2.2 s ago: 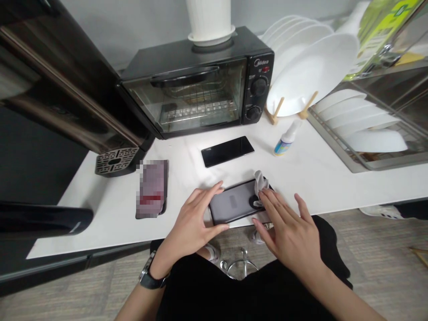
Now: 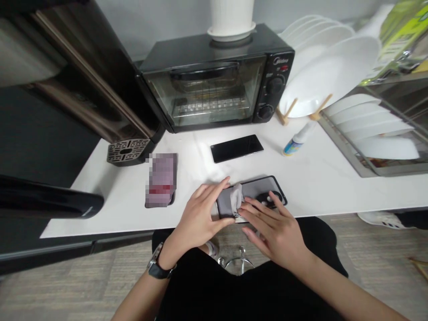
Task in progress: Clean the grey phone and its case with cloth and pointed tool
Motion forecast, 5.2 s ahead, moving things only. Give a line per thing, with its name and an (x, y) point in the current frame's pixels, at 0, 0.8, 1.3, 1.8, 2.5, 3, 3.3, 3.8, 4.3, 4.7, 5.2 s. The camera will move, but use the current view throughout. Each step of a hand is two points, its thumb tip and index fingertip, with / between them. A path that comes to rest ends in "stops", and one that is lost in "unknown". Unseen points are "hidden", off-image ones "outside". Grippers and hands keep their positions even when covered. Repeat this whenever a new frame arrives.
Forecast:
grey cleaning cloth: (237, 200) (257, 178) (231, 201) (272, 187) (221, 199) (276, 191) (269, 184) (224, 200) (271, 191) (221, 196) (261, 181)
right hand: (245, 227)/(237, 213) (246, 207)/(251, 183) (230, 228)/(226, 213) (279, 215)/(276, 196) (218, 232)/(217, 212) (279, 218)/(276, 200) (263, 208)/(266, 187) (218, 233)/(217, 211) (274, 211)/(273, 192) (214, 227)/(214, 203) (256, 207)/(259, 183)

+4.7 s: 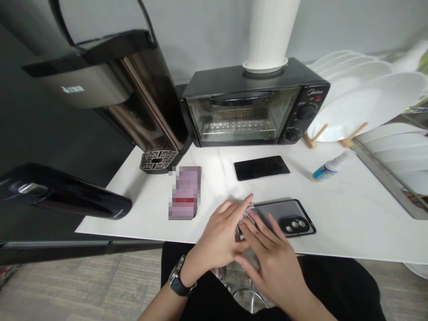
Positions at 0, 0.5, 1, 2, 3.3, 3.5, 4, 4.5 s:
grey cleaning cloth: (247, 217) (291, 205) (282, 206) (250, 220) (262, 214) (275, 211) (286, 197) (284, 213)
left hand: (254, 242)/(256, 195) (262, 249)/(256, 194) (255, 240)/(256, 194) (257, 237)/(253, 194) (261, 238)/(258, 196) stops
right hand: (239, 250)/(239, 223) (285, 235)/(289, 208) (287, 231)/(282, 210) (241, 253)/(243, 225) (260, 245)/(262, 219) (268, 231)/(266, 215) (285, 219)/(286, 202) (294, 237)/(288, 219)

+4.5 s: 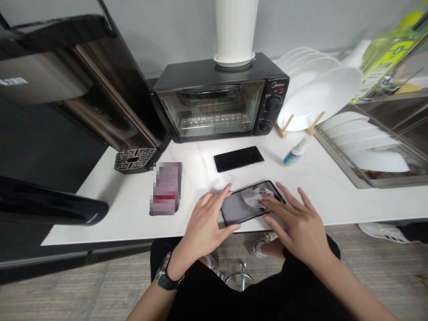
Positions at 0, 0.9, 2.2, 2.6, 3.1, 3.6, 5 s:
grey phone case with black rim: (251, 202) (252, 204) (253, 208) (240, 186) (249, 195) (253, 196) (254, 190)
grey cleaning cloth: (257, 197) (265, 190) (282, 203) (317, 199) (323, 199) (245, 196) (232, 198)
left hand: (237, 225)/(233, 184) (238, 225)/(232, 183) (236, 214)/(231, 196) (228, 198)/(227, 188) (234, 203)/(234, 195) (240, 205)/(237, 191) (227, 213)/(232, 215)
right hand: (266, 217)/(261, 202) (256, 210)/(259, 191) (306, 199)/(291, 196) (327, 203)/(322, 195) (325, 197)/(318, 188) (254, 219)/(239, 196) (225, 218)/(218, 195)

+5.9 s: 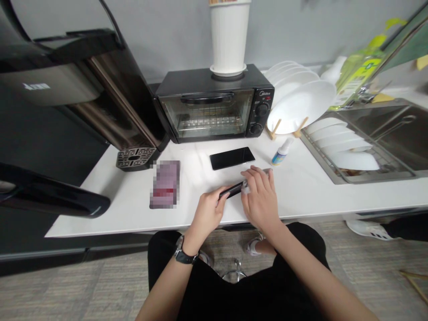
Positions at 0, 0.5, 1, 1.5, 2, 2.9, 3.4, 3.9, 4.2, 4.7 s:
grey phone case with black rim: (241, 186) (243, 183) (243, 186) (243, 184) (242, 186) (250, 181) (242, 186) (248, 182) (243, 183) (241, 185)
grey cleaning cloth: (248, 183) (230, 192) (259, 179) (210, 203) (256, 180) (224, 196) (255, 177) (233, 183) (232, 189) (253, 176)
left hand: (228, 193)/(236, 186) (221, 200)/(230, 199) (227, 193)/(233, 188) (218, 204)/(225, 203) (227, 194)/(234, 190) (222, 198)/(226, 205) (228, 193)/(233, 188) (216, 203)/(227, 202) (224, 195)/(227, 203) (228, 193)/(234, 188)
right hand: (243, 189)/(239, 174) (230, 194)/(222, 182) (263, 179)/(255, 172) (216, 206)/(204, 189) (262, 182)/(254, 175) (233, 201)/(224, 187) (253, 182)/(254, 172) (222, 217)/(213, 192) (238, 197)/(230, 184) (253, 184)/(252, 172)

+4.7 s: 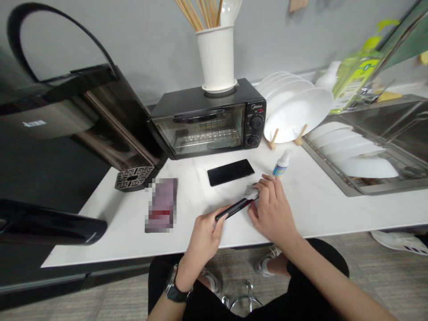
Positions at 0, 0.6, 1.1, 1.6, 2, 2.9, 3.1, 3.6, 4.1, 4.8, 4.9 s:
grey cleaning cloth: (252, 193) (228, 201) (247, 196) (253, 195) (222, 208) (250, 199) (238, 200) (235, 204) (250, 191) (234, 203) (237, 200)
left hand: (226, 214)/(233, 207) (215, 225)/(226, 224) (225, 214)/(231, 209) (225, 216)/(235, 208) (216, 220)/(223, 228) (223, 216)/(234, 208) (218, 221)/(228, 221) (223, 217)/(228, 212) (225, 217)/(233, 210) (222, 217)/(229, 212) (223, 217)/(229, 210)
right hand: (253, 202)/(251, 188) (221, 237)/(203, 216) (255, 202)/(244, 192) (241, 212)/(241, 193) (234, 229)/(210, 214) (244, 212)/(246, 193) (222, 227)/(218, 207) (246, 215)/(230, 198) (247, 210)/(245, 190) (234, 226)/(222, 205) (238, 220)/(228, 201)

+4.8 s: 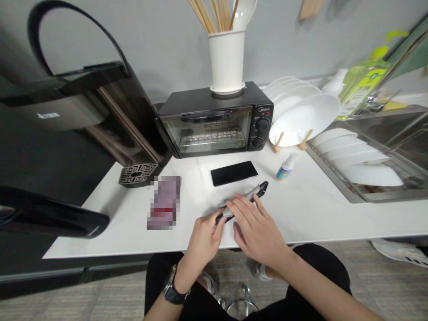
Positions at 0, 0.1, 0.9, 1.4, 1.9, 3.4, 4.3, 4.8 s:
grey cleaning cloth: (238, 203) (240, 201) (231, 202) (242, 198) (262, 192) (235, 201) (253, 191) (236, 204)
left hand: (225, 217)/(231, 212) (226, 217)/(232, 210) (220, 224)/(231, 224) (227, 216)/(235, 209) (227, 217)/(237, 210) (217, 224)/(228, 226) (226, 216)/(234, 212) (223, 218)/(230, 217)
right hand: (237, 227)/(226, 204) (241, 220)/(232, 201) (223, 240)/(208, 214) (249, 215)/(237, 199) (237, 213)/(237, 198) (222, 235)/(208, 213) (246, 218)/(238, 197) (243, 225)/(227, 203)

